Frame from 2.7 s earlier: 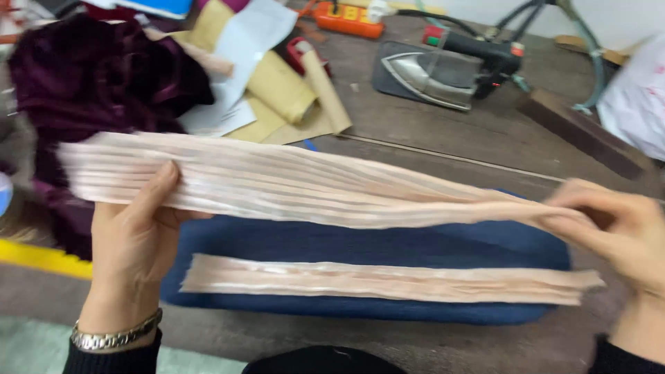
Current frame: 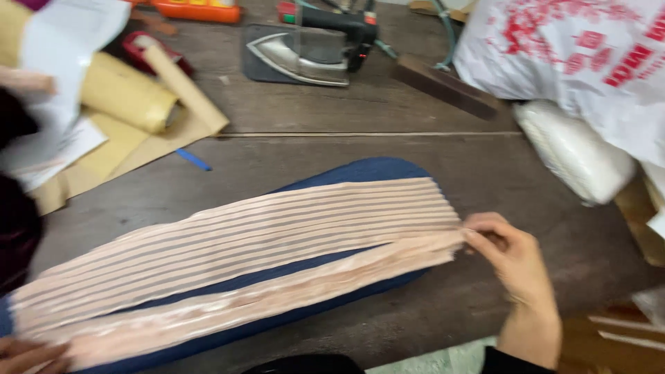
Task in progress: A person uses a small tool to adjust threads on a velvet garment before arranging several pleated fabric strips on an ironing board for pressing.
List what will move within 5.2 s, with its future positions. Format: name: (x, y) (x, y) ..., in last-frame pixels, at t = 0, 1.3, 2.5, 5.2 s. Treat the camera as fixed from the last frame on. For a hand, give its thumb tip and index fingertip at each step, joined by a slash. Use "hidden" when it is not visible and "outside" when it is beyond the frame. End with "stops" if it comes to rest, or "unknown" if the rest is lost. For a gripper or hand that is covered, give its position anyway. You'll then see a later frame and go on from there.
pale pink pleated fabric strip: (265, 298) (331, 277) (224, 279) (254, 299)
right hand: (467, 235)/(464, 229) (474, 213)/(468, 221) outside/(188, 348) unknown

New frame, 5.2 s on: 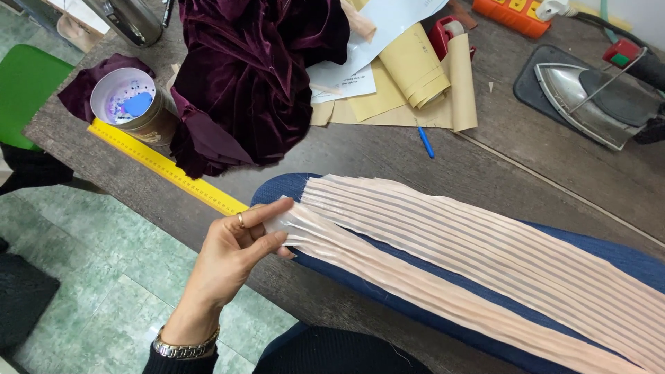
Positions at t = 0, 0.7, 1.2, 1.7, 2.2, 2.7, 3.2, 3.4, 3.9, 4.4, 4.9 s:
pale pink pleated fabric strip: (473, 310) (464, 323) (420, 338) (360, 311) (366, 296) (391, 316) (385, 318) (384, 321) (402, 315) (395, 313) (405, 317)
left hand: (286, 237)/(290, 201) (286, 231)/(280, 211) (302, 242)/(308, 232) (306, 258)/(318, 261) (325, 257)/(328, 226) (341, 252)/(315, 248) (334, 256)/(323, 243) (321, 247)/(307, 237) (298, 232)/(305, 232) (284, 220)/(304, 227) (299, 246)/(307, 214)

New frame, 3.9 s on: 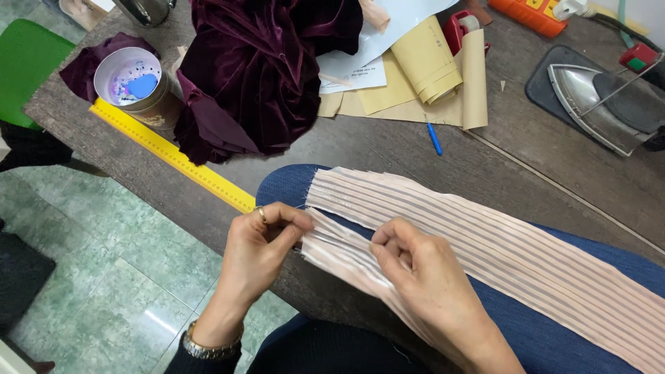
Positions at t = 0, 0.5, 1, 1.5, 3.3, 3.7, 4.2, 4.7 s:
pale pink pleated fabric strip: (504, 247) (504, 247) (504, 247) (504, 247) (504, 247) (504, 247) (521, 258) (510, 252)
pale pink pleated fabric strip: (407, 312) (401, 309) (410, 314) (435, 313) (422, 297) (434, 299) (451, 302) (450, 301)
left hand: (305, 224)/(312, 224) (292, 211)/(311, 218) (307, 237)/(315, 206) (294, 229)/(294, 195) (388, 191)/(399, 176) (459, 227)/(453, 203) (464, 204)/(448, 200) (458, 201)/(444, 200)
right hand: (375, 250)/(375, 254) (370, 245)/(374, 246) (372, 265)/(375, 267) (489, 332)/(489, 334) outside outside outside outside

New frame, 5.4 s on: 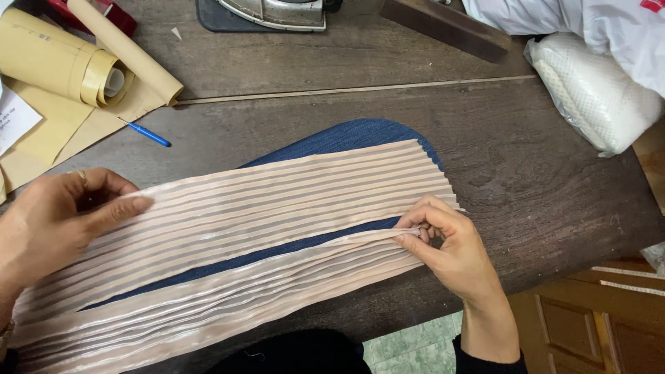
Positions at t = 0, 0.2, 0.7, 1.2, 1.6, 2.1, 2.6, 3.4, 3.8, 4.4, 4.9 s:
pale pink pleated fabric strip: (223, 215) (182, 202) (43, 157) stops
pale pink pleated fabric strip: (197, 310) (198, 312) (184, 326) (280, 316) (284, 301) (280, 296) (273, 297) (278, 293) (276, 294) (268, 297) (190, 321)
right hand: (395, 236)/(398, 235) (397, 238)/(396, 232) (394, 232)/(390, 222) (379, 232)/(376, 202) (393, 245)/(393, 217) (401, 236)/(398, 225) (408, 240)/(409, 261) (413, 243)/(430, 256) (409, 245)/(423, 246) (368, 193)/(362, 188) (390, 165)/(388, 172)

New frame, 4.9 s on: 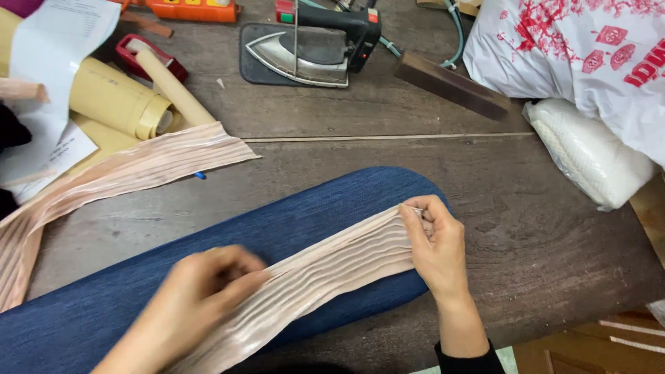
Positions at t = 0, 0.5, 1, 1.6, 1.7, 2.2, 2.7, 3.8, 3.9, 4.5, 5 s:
pale pink pleated fabric strip: (229, 338) (161, 324) (166, 316) (156, 325) (160, 322) (195, 317) (196, 320) (203, 316) stops
left hand: (265, 278)/(263, 287) (62, 333)/(64, 325) (109, 312)/(88, 323) (112, 311)/(101, 285) (109, 318)/(142, 275) (182, 325)/(164, 288) (228, 321)/(207, 272) (399, 259)/(385, 221) (402, 256)/(390, 219) (401, 248)/(391, 216) (402, 254)/(391, 217)
right hand: (404, 208)/(402, 214) (389, 220)/(393, 222) (390, 213)/(398, 217) (392, 213)/(405, 218) (397, 213)/(409, 212) (406, 224)/(395, 221) (403, 248)/(395, 226) (395, 264)/(392, 222) (398, 266)/(399, 221) (447, 228)/(423, 199) (403, 251)/(393, 213)

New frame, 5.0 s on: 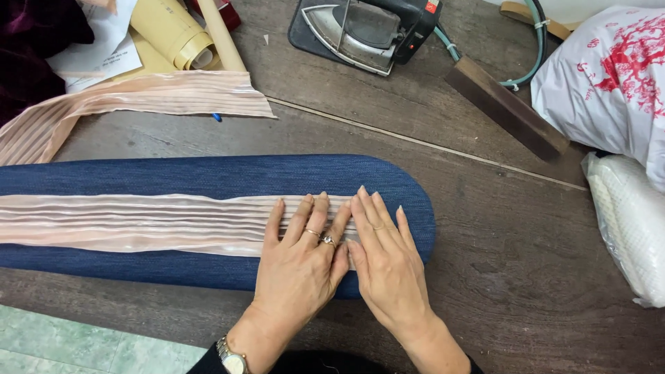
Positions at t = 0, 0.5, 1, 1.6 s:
left hand: (349, 245)/(349, 204) (345, 251)/(339, 218) (341, 254)/(335, 237) (347, 251)/(345, 217)

